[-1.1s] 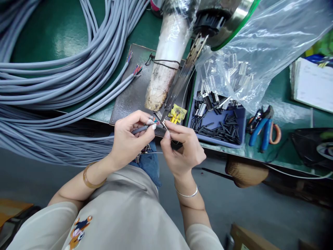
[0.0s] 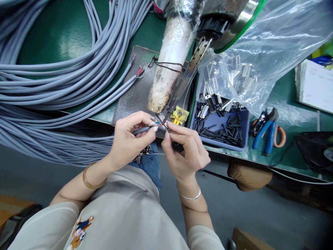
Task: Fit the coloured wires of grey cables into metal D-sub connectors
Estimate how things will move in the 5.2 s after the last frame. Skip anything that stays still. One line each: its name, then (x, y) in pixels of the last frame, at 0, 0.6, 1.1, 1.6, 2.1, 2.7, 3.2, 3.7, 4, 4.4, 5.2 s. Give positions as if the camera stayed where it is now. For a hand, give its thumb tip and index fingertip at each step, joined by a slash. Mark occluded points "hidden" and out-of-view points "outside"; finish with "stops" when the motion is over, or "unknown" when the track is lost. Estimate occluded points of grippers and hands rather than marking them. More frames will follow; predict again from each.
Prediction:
metal D-sub connector: (162, 122) (162, 124) (161, 122) (160, 122) (161, 122) (161, 123) (159, 123) (160, 179) (157, 217) (155, 137) hidden
grey cable with coloured wires: (140, 131) (140, 131) (142, 134) (139, 131) (139, 132) (140, 131) (143, 133) (143, 168) (136, 195) (137, 141) (141, 151)
left hand: (156, 129)/(153, 132) (154, 131)/(153, 134) (152, 130)/(156, 135) (156, 130)/(153, 131) (157, 129)/(152, 130) (154, 129)/(155, 131) (153, 130)/(155, 134) (155, 178)/(152, 176) (147, 208)/(138, 198) (147, 144)/(142, 138) (160, 161)/(150, 154)

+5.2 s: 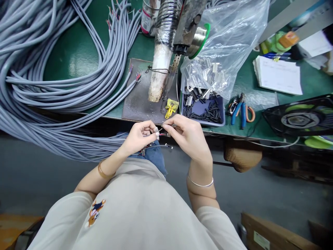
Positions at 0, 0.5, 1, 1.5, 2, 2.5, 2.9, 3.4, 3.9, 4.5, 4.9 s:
metal D-sub connector: hidden hidden (161, 129) (159, 117) (160, 112) (160, 108) (161, 109) (160, 107) (159, 109) (158, 109) (157, 107)
grey cable with coloured wires: (149, 133) (146, 134) (147, 136) (145, 124) (147, 119) stops
thin silver solder wire: (177, 94) (176, 95) (177, 102) (180, 98) (179, 91) (177, 90) (175, 89) stops
left hand: (164, 137)/(156, 135) (159, 141)/(157, 128) (161, 140)/(157, 140) (161, 124)/(152, 125) (160, 118)/(155, 119) (158, 114)/(155, 116) (160, 114)/(154, 115) (159, 113)/(155, 115) (159, 116)/(153, 117) stops
right hand: (164, 125)/(164, 130) (155, 131)/(161, 132) (163, 127)/(158, 126) (187, 122)/(188, 115) (167, 120)/(170, 124) (167, 116)/(169, 120) (166, 115)/(167, 118) (164, 112)/(165, 116) (164, 115)/(165, 120) stops

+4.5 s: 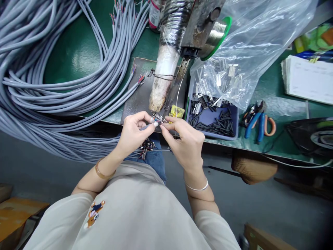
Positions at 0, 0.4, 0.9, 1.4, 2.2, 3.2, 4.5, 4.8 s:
metal D-sub connector: (158, 118) (158, 116) (158, 118) (160, 125) (160, 130) (159, 117) hidden hidden
grey cable with coloured wires: hidden hidden hidden hidden hidden hidden (129, 85) (117, 82)
thin silver solder wire: (178, 97) (178, 96) (181, 96) (187, 105) (183, 100) (181, 97) hidden (207, 133)
left hand: (159, 125)/(152, 127) (159, 124)/(152, 126) (159, 125)/(151, 128) (158, 128)/(152, 130) (161, 132)/(153, 131) (161, 121)/(152, 124) (128, 98)/(130, 96) (125, 91)/(120, 87)
right hand: (163, 126)/(163, 131) (163, 126)/(163, 131) (163, 128)/(165, 135) (184, 133)/(180, 130) (166, 132)/(165, 138) (164, 126)/(162, 129) unknown

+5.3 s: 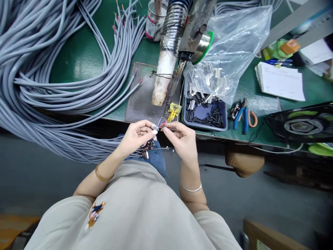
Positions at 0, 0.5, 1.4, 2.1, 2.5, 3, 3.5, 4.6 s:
grey cable with coloured wires: (151, 128) (156, 128) (157, 133) (153, 126) (153, 126) (155, 129) stops
left hand: (163, 133)/(156, 131) (163, 133)/(158, 131) (162, 133)/(161, 135) (162, 126)/(155, 127) (162, 127)/(155, 128) (163, 128)/(158, 132) (161, 128)/(157, 133) (166, 130)/(158, 132)
right hand: (164, 128)/(162, 130) (163, 127)/(161, 129) (167, 130)/(165, 133) (167, 127)/(164, 118) (167, 129)/(164, 125) (166, 127)/(165, 132) (165, 126)/(162, 131) (162, 129)/(162, 131)

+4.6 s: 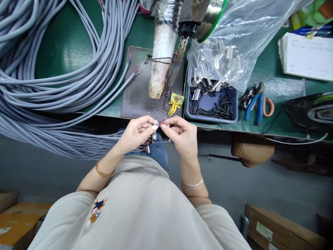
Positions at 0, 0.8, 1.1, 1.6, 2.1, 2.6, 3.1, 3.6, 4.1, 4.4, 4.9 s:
grey cable with coloured wires: (153, 125) (152, 123) (153, 124) (151, 132) (152, 130) (152, 130) (153, 134) (152, 134) (155, 136) (155, 137) (149, 129)
left hand: (163, 127)/(156, 128) (160, 127)/(152, 126) (161, 128)/(153, 128) (162, 133)/(160, 133) (160, 131)/(157, 132) (159, 131)/(156, 131) (163, 133)/(164, 134) (162, 134)/(163, 136) (163, 135)/(164, 138) (165, 135)/(160, 137) (159, 127)/(156, 131)
right hand: (161, 125)/(161, 126) (160, 123)/(159, 126) (161, 124)/(161, 126) (164, 128)/(162, 128) (164, 126)/(163, 129) (163, 126)/(162, 128) (168, 129)/(167, 132) (167, 131)/(166, 132) (168, 131)/(167, 134) (165, 130)/(166, 134) (176, 121)/(171, 125)

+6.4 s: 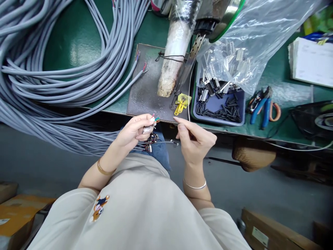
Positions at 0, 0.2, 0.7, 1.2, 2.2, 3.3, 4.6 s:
grey cable with coloured wires: (149, 124) (144, 121) (122, 139) (149, 128) (153, 130) (145, 135) (151, 139)
thin silver solder wire: (189, 97) (189, 99) (180, 103) (190, 103) (186, 98) (188, 103) (218, 101)
left hand: (157, 122)/(150, 125) (150, 118)/(145, 122) (120, 138)/(121, 140) (158, 126)/(150, 126) (165, 127)/(161, 131) (152, 135)/(145, 138) (165, 142)/(161, 147)
right hand: (179, 124)/(172, 119) (177, 126)/(170, 121) (174, 125)/(175, 122) (174, 135)/(173, 133) (171, 127)/(170, 131) (186, 128)/(184, 125) (207, 125)/(209, 129)

